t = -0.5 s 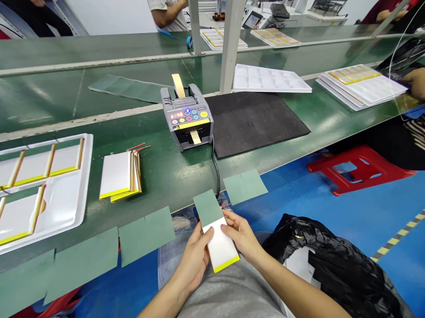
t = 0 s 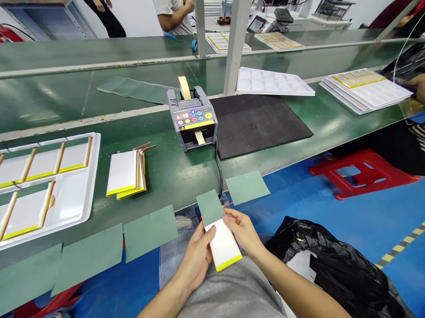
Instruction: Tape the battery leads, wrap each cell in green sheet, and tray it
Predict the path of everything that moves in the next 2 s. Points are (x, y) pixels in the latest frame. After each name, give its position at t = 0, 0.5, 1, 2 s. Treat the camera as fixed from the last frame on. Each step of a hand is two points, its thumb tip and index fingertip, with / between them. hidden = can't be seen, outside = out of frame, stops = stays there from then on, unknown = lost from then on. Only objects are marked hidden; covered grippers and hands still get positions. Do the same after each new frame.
silver battery cell pack with yellow edge: (222, 243) (221, 261) (187, 257) (134, 314)
green insulating sheet: (211, 207) (208, 217) (199, 244) (138, 270)
left hand: (217, 225)/(214, 214) (212, 230)/(216, 222) (203, 257)/(191, 217) (152, 266)/(175, 249)
right hand: (222, 215)/(217, 213) (222, 225)/(221, 223) (207, 221)/(216, 226) (170, 295)/(133, 245)

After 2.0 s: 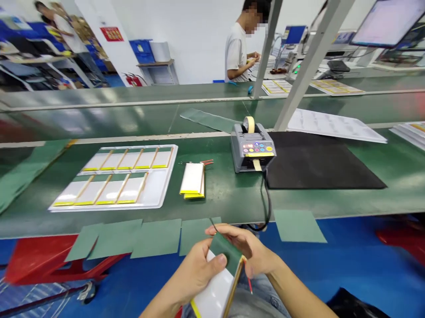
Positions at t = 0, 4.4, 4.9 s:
white plastic compartment tray: (334, 126) (95, 177) (100, 181)
left hand: (231, 255)/(236, 253) (118, 184)/(107, 174) (128, 186)/(125, 177)

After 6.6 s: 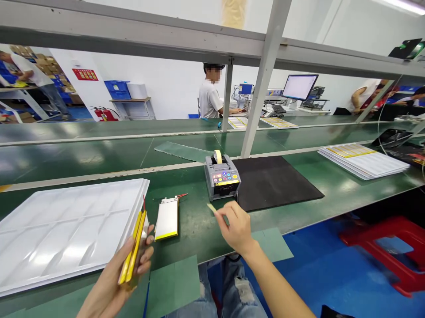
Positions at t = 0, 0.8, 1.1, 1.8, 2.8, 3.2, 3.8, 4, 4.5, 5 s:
silver battery cell pack with yellow edge: (133, 247) (189, 314) outside outside (199, 308) (201, 305) outside outside outside outside
small piece of beige tape: (212, 208) (219, 192) (188, 230) (189, 233) (202, 236) (204, 232) (198, 226) (215, 259) (224, 302) (213, 275)
small piece of beige tape: hidden (203, 232) (205, 277) (207, 276) (201, 286) (204, 286) (199, 283) (195, 285) (199, 294) (193, 283)
left hand: (140, 234)/(151, 228) (194, 291)/(194, 267) outside/(209, 291) outside/(208, 290) (200, 312)/(198, 265) (202, 313)/(202, 288) (202, 311)/(201, 288) (201, 317)/(201, 293) outside/(205, 309) (194, 308)/(189, 282)
right hand: (220, 209)/(222, 214) (212, 232)/(216, 201) (206, 279)/(188, 240) (207, 288)/(190, 240) (203, 283)/(202, 247) (208, 279)/(202, 244) (201, 280)/(200, 236) (211, 257)/(220, 259) (218, 314)/(227, 291) (212, 283)/(214, 261)

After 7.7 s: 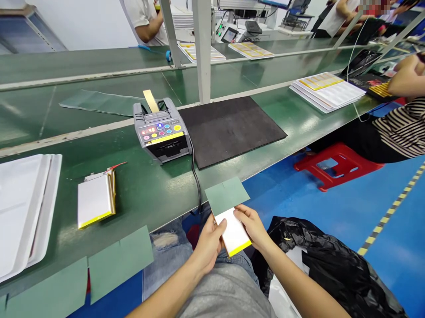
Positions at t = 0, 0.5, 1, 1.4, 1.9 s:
silver battery cell pack with yellow edge: (232, 231) (232, 232) (239, 267) (180, 268) outside
green insulating sheet: (219, 197) (219, 198) (228, 214) (195, 247) (160, 301)
left hand: (229, 218)/(225, 208) (227, 214)/(227, 212) (228, 235)/(235, 232) (192, 266)/(174, 222) (165, 312)/(119, 253)
right hand: (233, 211)/(229, 211) (229, 207)/(230, 212) (240, 232)/(237, 227) (198, 233)/(206, 233) (125, 305)/(153, 290)

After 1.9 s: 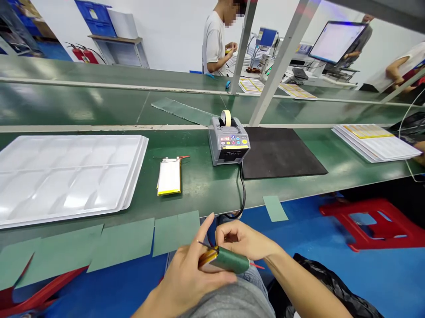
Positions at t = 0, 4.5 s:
silver battery cell pack with yellow edge: (216, 263) (122, 150)
green insulating sheet: (232, 260) (127, 138)
left hand: (232, 271)/(212, 212) (179, 173)/(162, 157)

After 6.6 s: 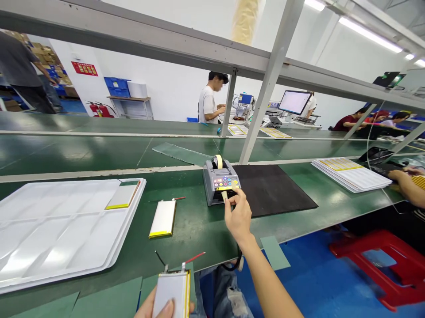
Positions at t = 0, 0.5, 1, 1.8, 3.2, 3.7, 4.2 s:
small piece of beige tape: (224, 195) (212, 295) (216, 290) (209, 294) hidden hidden hidden
small piece of beige tape: (235, 186) (196, 248) (193, 255) (214, 243) (255, 230) (240, 200) (250, 280)
right hand: (228, 202)/(235, 192) (214, 297)/(198, 256) (213, 304)/(194, 261) (212, 295)/(212, 249) (256, 244)/(254, 235) (234, 225)/(235, 205) (250, 280)/(260, 279)

